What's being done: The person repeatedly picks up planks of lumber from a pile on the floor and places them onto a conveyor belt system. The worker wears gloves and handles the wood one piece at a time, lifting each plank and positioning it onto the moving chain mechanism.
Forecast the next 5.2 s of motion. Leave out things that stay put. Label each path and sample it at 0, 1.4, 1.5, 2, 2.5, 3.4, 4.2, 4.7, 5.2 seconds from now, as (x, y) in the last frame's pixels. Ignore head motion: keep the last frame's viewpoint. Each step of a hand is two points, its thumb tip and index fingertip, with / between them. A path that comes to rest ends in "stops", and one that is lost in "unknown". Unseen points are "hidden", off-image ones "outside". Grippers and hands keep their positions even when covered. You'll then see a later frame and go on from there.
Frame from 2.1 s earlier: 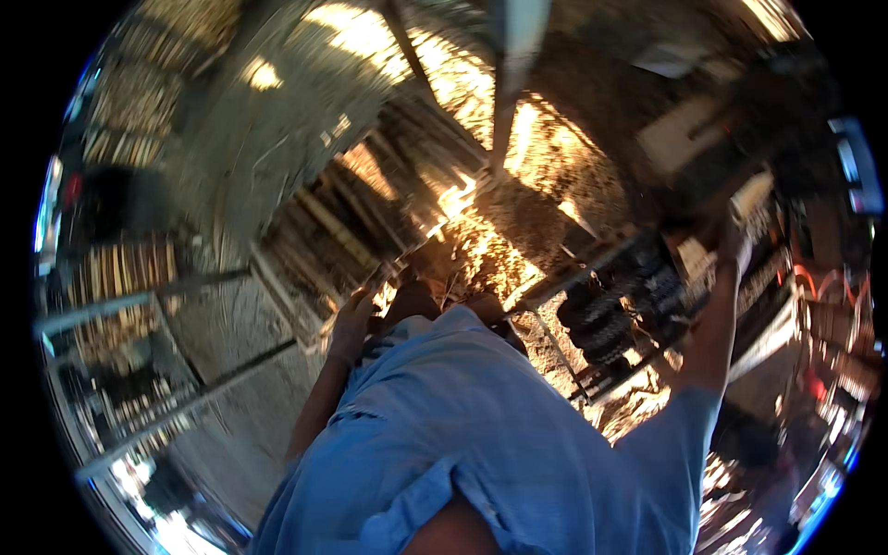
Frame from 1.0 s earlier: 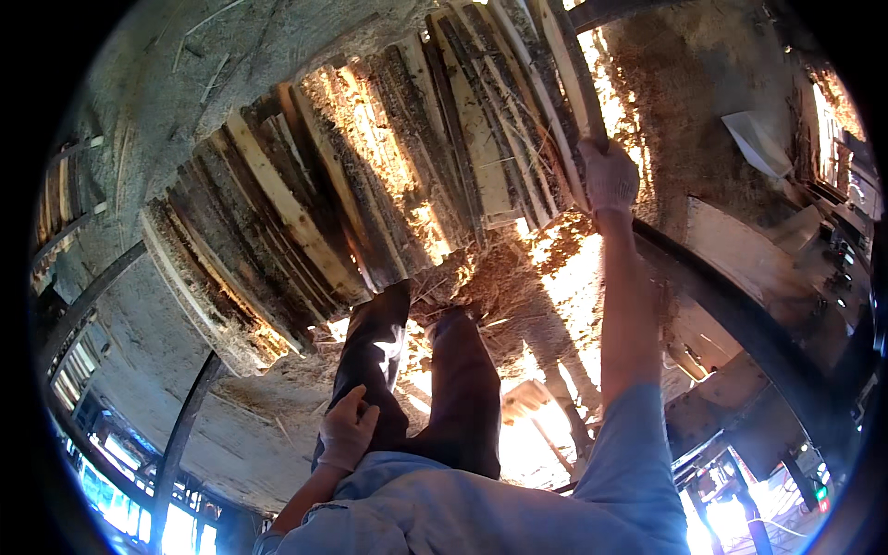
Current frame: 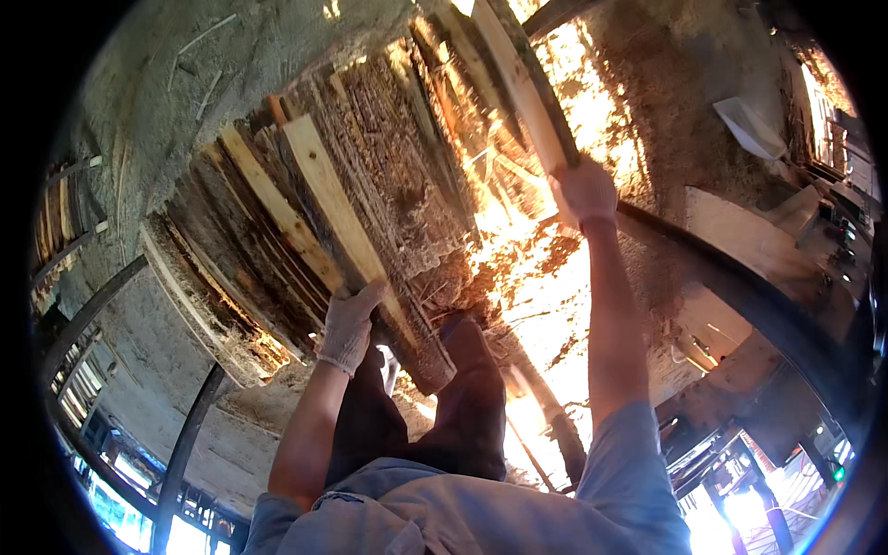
wide pale plank with bark edge: (527, 94) outside (777, 517) (740, 423) (750, 361) (758, 481) hidden hidden hidden
yellowish plank with dark bark edges: (361, 250) hidden (710, 430) (381, 539) outside (798, 440) (746, 435) stops
left hand: (383, 282)/(378, 275) (513, 505)/(500, 444) outside/(558, 433) outside/(308, 518) outside outside/(728, 498) (437, 445)/(429, 428) (433, 435)/(417, 412) (282, 427)/(268, 392)
right hand: (558, 169)/(569, 174) outside/(629, 543) outside/(656, 536) (727, 430)/(724, 418) (741, 366)/(734, 365) (658, 528)/(677, 512) (688, 477)/(705, 477) (599, 445)/(606, 427) (514, 446)/(519, 428)

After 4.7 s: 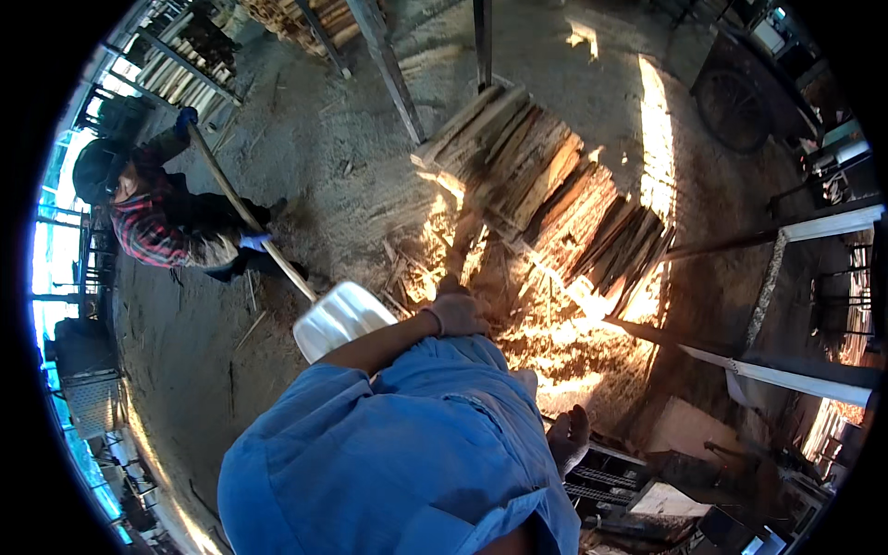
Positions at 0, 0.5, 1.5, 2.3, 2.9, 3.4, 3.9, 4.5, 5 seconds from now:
dark bark-edged plank: hidden hidden hidden hidden hidden (518, 170) (523, 163) (527, 165) (564, 173)
thin brown bark-edged plank: hidden hidden hidden hidden hidden (522, 184) (522, 179) (534, 182) (562, 197)
left hand: (481, 327)/(478, 315) (428, 235)/(431, 224) (380, 154)/(392, 146) (389, 186)/(400, 181) (453, 169)/(459, 165) (473, 171)/(477, 169) (500, 178)/(499, 186) (469, 165)/(484, 184) (488, 167)/(510, 177)
right hand: (565, 418)/(574, 409) (511, 382)/(516, 381) (469, 197)/(497, 215) (472, 192)/(490, 206) (464, 190)/(473, 201) (486, 194)/(501, 217) (479, 191)/(489, 209) (491, 160)/(500, 178) (520, 165)/(544, 176)

